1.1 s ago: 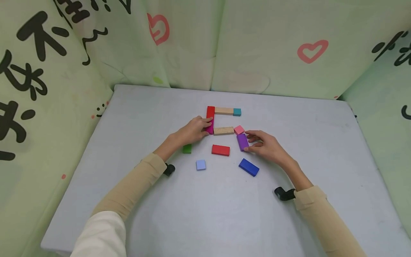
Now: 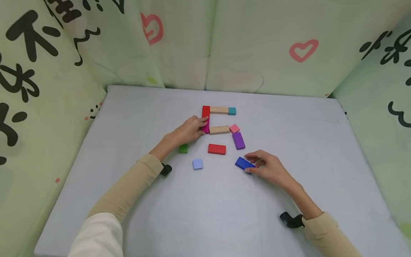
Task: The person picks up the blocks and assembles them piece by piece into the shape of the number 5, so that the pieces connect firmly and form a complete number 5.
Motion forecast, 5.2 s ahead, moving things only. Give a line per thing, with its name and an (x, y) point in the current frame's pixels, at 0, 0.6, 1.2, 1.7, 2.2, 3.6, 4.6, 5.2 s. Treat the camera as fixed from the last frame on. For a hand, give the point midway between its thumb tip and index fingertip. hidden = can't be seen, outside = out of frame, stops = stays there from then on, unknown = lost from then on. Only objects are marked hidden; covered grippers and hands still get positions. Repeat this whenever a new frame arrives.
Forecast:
dark blue rectangular block: (245, 165) (242, 162) (238, 160) (238, 160) (237, 159) (237, 157) stops
right hand: (250, 163) (245, 161) (242, 159) (250, 159) (248, 157) (243, 158) (242, 156) (247, 147)

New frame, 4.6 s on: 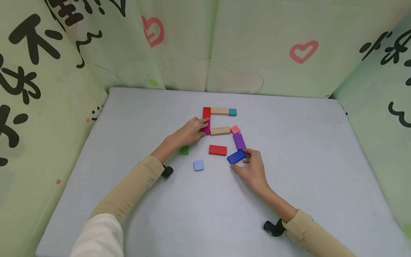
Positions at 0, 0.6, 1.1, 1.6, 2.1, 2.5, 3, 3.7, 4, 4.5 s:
red rectangular block: (218, 150) (218, 150) (218, 150) (218, 150) (218, 150) (218, 150) (218, 150) (217, 155) (217, 159) (218, 161)
left hand: (213, 130) (213, 130) (213, 129) (213, 129) (213, 129) (218, 135) (223, 147) (222, 154) (222, 158) (223, 161)
right hand: (243, 157) (247, 148) (248, 141) (245, 140) stops

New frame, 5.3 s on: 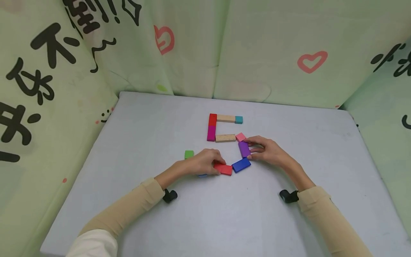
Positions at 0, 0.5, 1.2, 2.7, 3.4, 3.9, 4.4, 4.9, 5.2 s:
light blue square block: (202, 175) (202, 175) (202, 170) (208, 165) stops
left hand: (228, 168) (216, 164) (210, 171) (216, 165) (216, 165) (205, 154) (198, 155) (200, 155) (204, 156)

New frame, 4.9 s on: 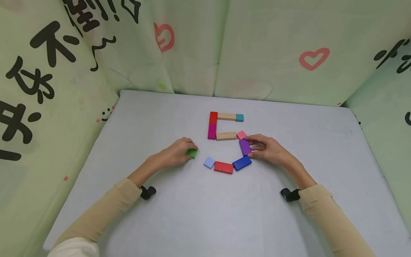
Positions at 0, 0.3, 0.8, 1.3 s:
green square block: (191, 153) (196, 153) (200, 155) (203, 156)
left hand: (200, 154) (204, 154) (208, 156) (210, 157)

